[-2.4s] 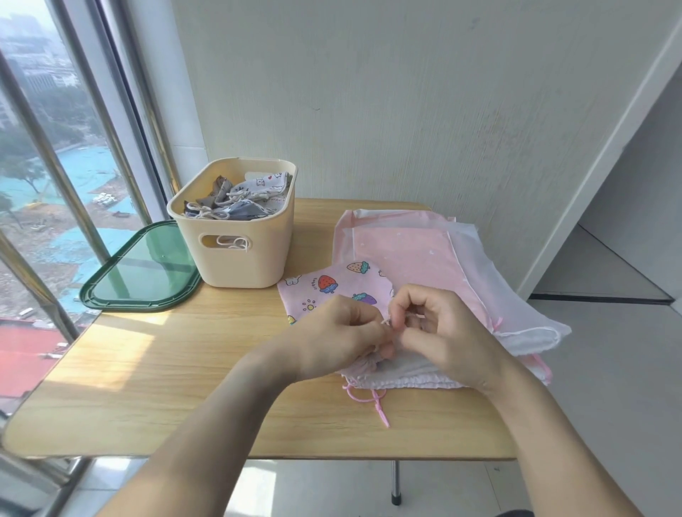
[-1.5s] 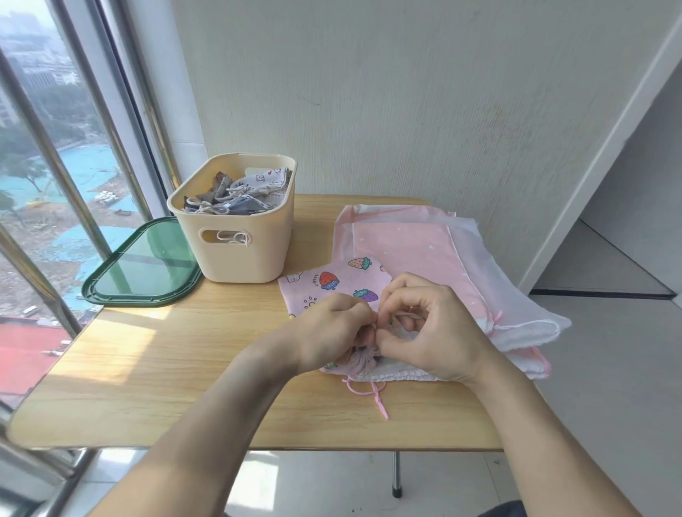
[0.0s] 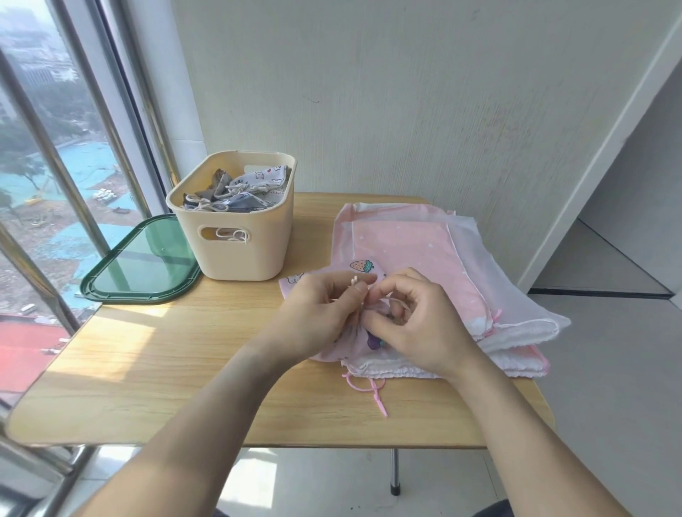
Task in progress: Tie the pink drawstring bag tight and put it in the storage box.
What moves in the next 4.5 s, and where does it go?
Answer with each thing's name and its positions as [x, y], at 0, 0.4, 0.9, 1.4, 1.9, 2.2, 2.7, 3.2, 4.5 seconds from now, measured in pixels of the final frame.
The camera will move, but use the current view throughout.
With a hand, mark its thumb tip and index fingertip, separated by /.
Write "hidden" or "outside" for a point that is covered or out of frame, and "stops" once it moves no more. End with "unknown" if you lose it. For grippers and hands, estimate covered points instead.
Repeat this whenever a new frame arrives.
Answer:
lilac fruit-print drawstring pouch: [347, 309] [347, 308] [346, 308] [347, 308] [347, 305] [348, 307] [351, 307] [352, 307] [330, 309]
left hand: [361, 285]/[377, 295] [359, 287]/[351, 295] [380, 302]/[357, 300] [363, 285]/[350, 297] [364, 283]/[349, 303] [364, 287]/[346, 307] [360, 295]/[347, 311] [360, 289]/[351, 302] [312, 292]/[297, 269]
right hand: [362, 317]/[366, 306] [365, 314]/[368, 315] [365, 321]/[375, 328] [372, 313]/[373, 307] [360, 319]/[377, 326] [374, 335]/[391, 351] [380, 358]/[405, 372] [382, 361]/[407, 372] [353, 328]/[353, 288]

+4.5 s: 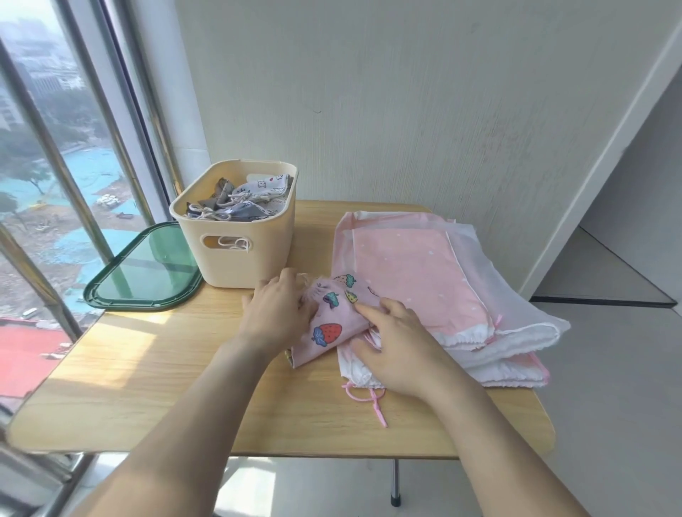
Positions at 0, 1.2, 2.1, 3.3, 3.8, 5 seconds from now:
lilac fruit-print drawstring pouch: [330, 318] [270, 162] [281, 198] [262, 192] stops
small pink drawstring bag with white top: [418, 281] [418, 281] [418, 281] [405, 281] [382, 273] [384, 289]
left hand: [313, 301]/[298, 277] [258, 167]/[262, 169] [277, 211]/[279, 187] [396, 336]/[392, 328] [356, 272]/[358, 282] [312, 276]/[305, 286]
right hand: [352, 337]/[353, 296] [356, 285]/[364, 253] [345, 281]/[349, 253] [408, 319]/[417, 326] [404, 298]/[411, 297] [437, 288]/[442, 301]

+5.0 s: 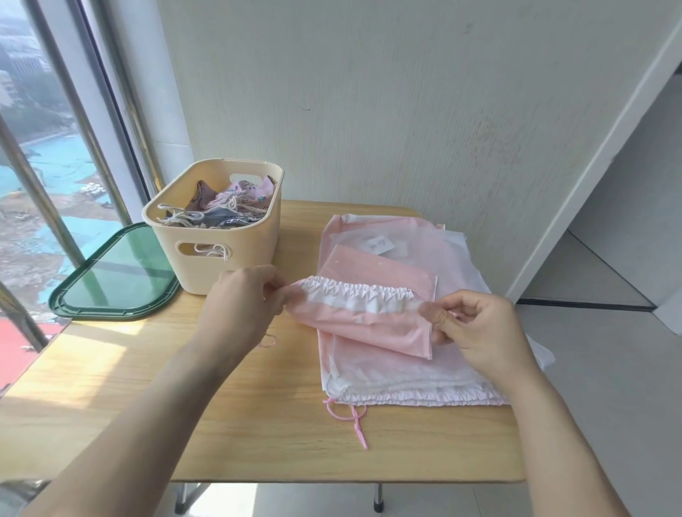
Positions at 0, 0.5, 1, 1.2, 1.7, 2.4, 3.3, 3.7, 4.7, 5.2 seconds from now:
small pink drawstring bag with white top: [370, 301] [382, 297] [384, 299] [376, 298] [366, 296] [359, 301] [346, 291] [348, 302] [332, 309] [327, 328]
left hand: [294, 286]/[287, 298] [271, 257]/[267, 288] [258, 249]/[258, 283] [247, 252]/[245, 278] [187, 236]/[232, 266] [269, 262]/[244, 292] [280, 288]/[254, 315] [277, 281]/[247, 302] [274, 298]/[243, 301] [353, 312]/[329, 318]
right hand: [423, 303]/[428, 316] [474, 271]/[487, 298] [479, 276]/[473, 290] [479, 269]/[467, 285] [503, 271]/[475, 275] [424, 299]/[412, 318] [374, 331]/[415, 366] [415, 327]/[458, 336] [390, 284]/[415, 316] [328, 350]/[364, 370]

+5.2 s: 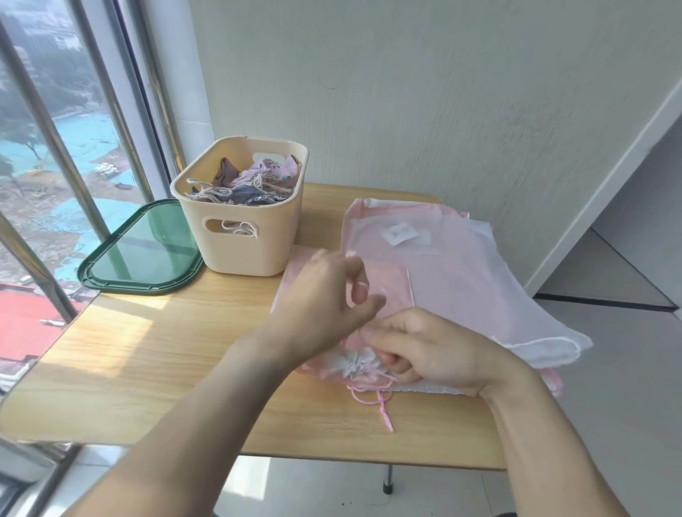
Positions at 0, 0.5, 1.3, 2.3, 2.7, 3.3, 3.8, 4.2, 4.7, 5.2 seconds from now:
small pink drawstring bag with white top: [352, 311] [353, 327] [344, 331] [355, 309] [361, 312] [361, 320] [364, 321] [358, 333] [342, 325] [334, 323]
left hand: [382, 296]/[359, 301] [352, 333]/[353, 341] [330, 276]/[331, 279] [363, 278]/[360, 293] [374, 291]/[383, 291] [387, 314]/[381, 303] [386, 333]/[382, 324] [383, 336]/[389, 342] [352, 322]/[349, 339] [359, 317]/[351, 332]
right hand: [358, 333]/[395, 354] [379, 272]/[374, 277] [349, 354]/[385, 368] [371, 295]/[369, 305] [369, 307]/[362, 306] [379, 292]/[364, 315] [378, 290]/[365, 319] [372, 318]/[371, 344] [370, 334]/[368, 324] [360, 323]/[363, 336]

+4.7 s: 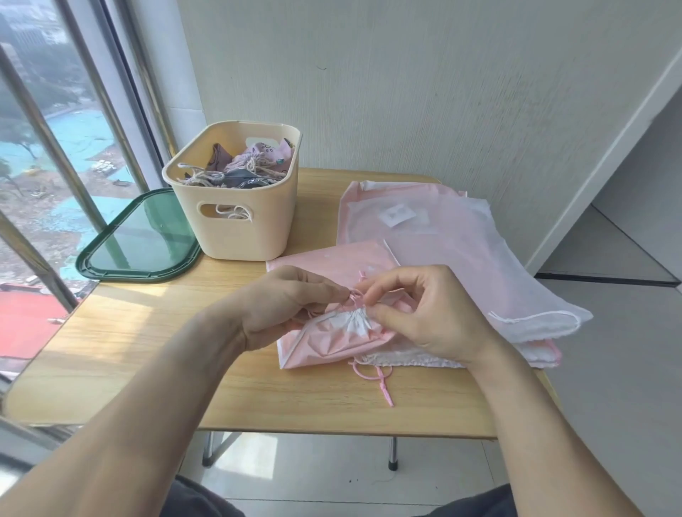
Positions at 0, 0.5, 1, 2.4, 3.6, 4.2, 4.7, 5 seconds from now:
small pink drawstring bag with white top: [339, 304] [332, 302] [336, 304] [335, 300] [349, 294] [324, 305] [320, 307] [321, 311]
left hand: [349, 300]/[347, 317] [356, 295]/[349, 310] [350, 297]/[341, 309] [342, 298]/[371, 265] [351, 282]/[340, 291] [351, 261]/[342, 289] [354, 271]/[354, 289] [359, 285]/[355, 303]
right hand: [368, 311]/[365, 302] [357, 301]/[361, 314] [462, 228]/[460, 231] [383, 293]/[377, 301] [380, 285]/[408, 316] [360, 290]/[385, 304] [354, 287]/[379, 314] [377, 273]/[374, 299]

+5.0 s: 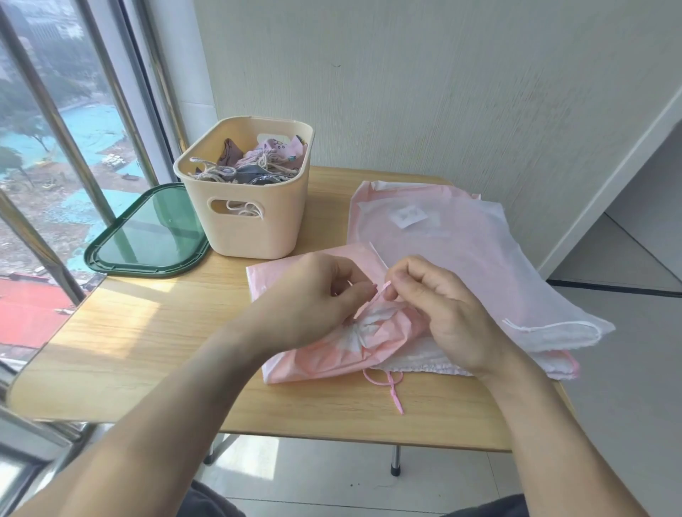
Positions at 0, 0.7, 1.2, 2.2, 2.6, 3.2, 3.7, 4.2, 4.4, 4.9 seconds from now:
small pink drawstring bag with white top: [332, 313] [333, 320] [335, 323] [329, 324] [327, 317] [310, 315] [305, 316] [301, 314] [305, 314] [307, 314]
left hand: [371, 287]/[367, 306] [372, 285]/[373, 310] [372, 291]/[363, 316] [371, 297]/[363, 297] [376, 294]/[369, 295] [358, 274]/[350, 286] [356, 272]/[343, 284] [344, 264]/[333, 286] [342, 261]/[334, 283] [338, 266]/[332, 290]
right hand: [392, 277]/[388, 303] [396, 303]/[382, 296] [369, 312]/[383, 308] [381, 315]/[380, 317] [378, 314]/[390, 323] [379, 286]/[380, 283] [356, 301]/[362, 311] [369, 324]/[377, 332] [370, 313]/[381, 315] [375, 309]/[372, 287]

